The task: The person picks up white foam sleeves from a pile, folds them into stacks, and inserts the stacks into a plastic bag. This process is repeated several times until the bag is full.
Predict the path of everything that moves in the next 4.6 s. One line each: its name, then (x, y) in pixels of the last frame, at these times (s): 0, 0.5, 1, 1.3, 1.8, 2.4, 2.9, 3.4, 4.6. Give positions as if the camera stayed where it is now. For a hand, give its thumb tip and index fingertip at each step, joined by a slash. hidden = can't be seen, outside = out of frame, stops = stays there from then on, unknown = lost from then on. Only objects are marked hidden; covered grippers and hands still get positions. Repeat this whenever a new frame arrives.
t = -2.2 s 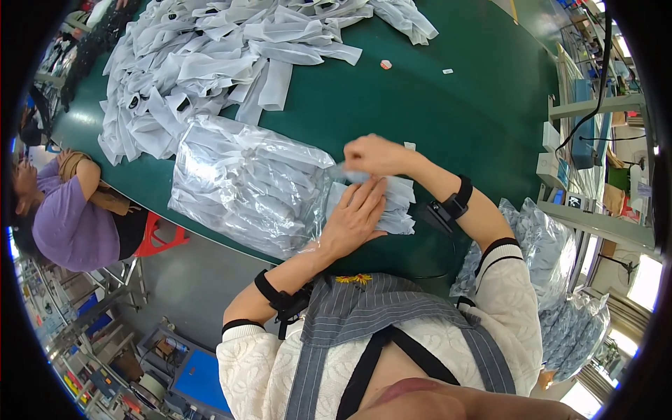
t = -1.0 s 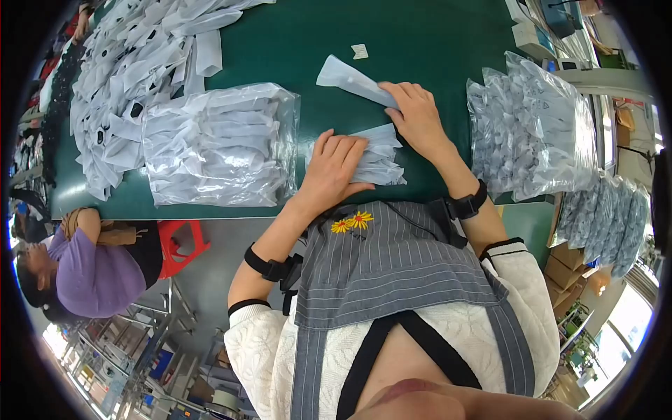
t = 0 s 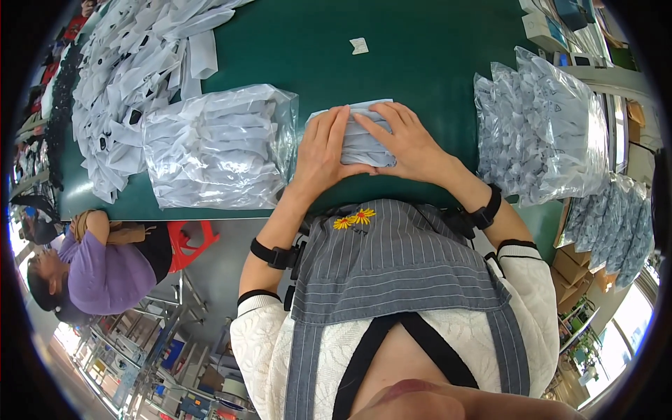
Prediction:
clear plastic bag of foam sleeves: (218, 149) (213, 154) (209, 157) (209, 150) (205, 143) (219, 142) stops
stack of white foam sleeves: (355, 136) (320, 128) (186, 152) hidden hidden hidden hidden hidden hidden
loose handful of white foam sleeves: hidden hidden (198, 10) (198, 10) outside (377, 29) (414, 40) (426, 41) (415, 33)
stack of white foam sleeves: hidden hidden hidden hidden hidden hidden (389, 117) (385, 173) (387, 152)
left hand: (368, 164)/(350, 107) (253, 153)/(234, 128) (219, 151)/(218, 140) (220, 129)/(212, 109) (206, 57)/(199, 28) (331, 56)/(315, 21) (357, 114)/(366, 107) (341, 151)/(345, 141) (397, 170)/(409, 151)
right hand: (376, 165)/(361, 118) (352, 155)/(335, 114) (211, 155)/(180, 127) (194, 119)/(173, 100) outside (371, 53)/(355, 8) (352, 69)/(350, 60) (360, 115)/(356, 105) (472, 82)/(477, 80)

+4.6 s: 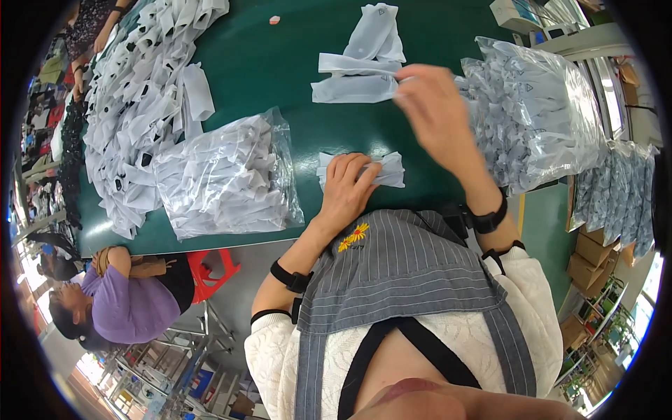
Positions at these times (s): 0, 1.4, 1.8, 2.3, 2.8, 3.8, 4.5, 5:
clear plastic bag of foam sleeves: (228, 176) (228, 176) (228, 176) (228, 176) (228, 176) (226, 189) (216, 187) (214, 185)
loose handful of white foam sleeves: (365, 61) (370, 48) stops
stack of white foam sleeves: (362, 170) (347, 165) (328, 162) (326, 152) (333, 159) (299, 198) (235, 207) (206, 210)
left hand: (375, 185)/(380, 166) (362, 183)/(353, 150) (345, 184)/(334, 153) (342, 179)/(334, 136) (346, 184)/(331, 147) (263, 217)/(241, 207) (243, 230)/(235, 218) (249, 223)/(245, 205)
right hand: (414, 94)/(419, 90) (317, 128)/(318, 121) (303, 126)/(304, 124) (299, 119)/(301, 116) (345, 172)/(337, 137) (336, 202)/(303, 183) (259, 219)/(228, 204) (228, 216)/(209, 205)

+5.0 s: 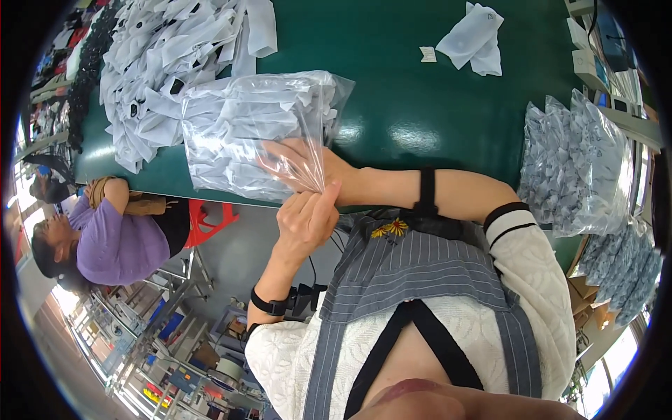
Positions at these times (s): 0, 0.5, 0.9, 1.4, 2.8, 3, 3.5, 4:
clear plastic bag of foam sleeves: (260, 132) (262, 135) (262, 133) (257, 135) (253, 160) (253, 157) (250, 174) (254, 175)
left hand: (325, 196)/(336, 176) (316, 95)/(314, 87) (346, 88)/(348, 82) (309, 134)/(310, 127) (314, 226)/(330, 226) (303, 221)/(322, 218) (308, 218)/(320, 220) (320, 218)/(328, 228)
right hand: (290, 179)/(269, 160) (345, 138)/(341, 129) (330, 132)/(320, 123) (316, 129)/(308, 122) (290, 209)/(288, 213) (304, 187)/(297, 195) (289, 166)/(288, 165) (305, 145)/(303, 140)

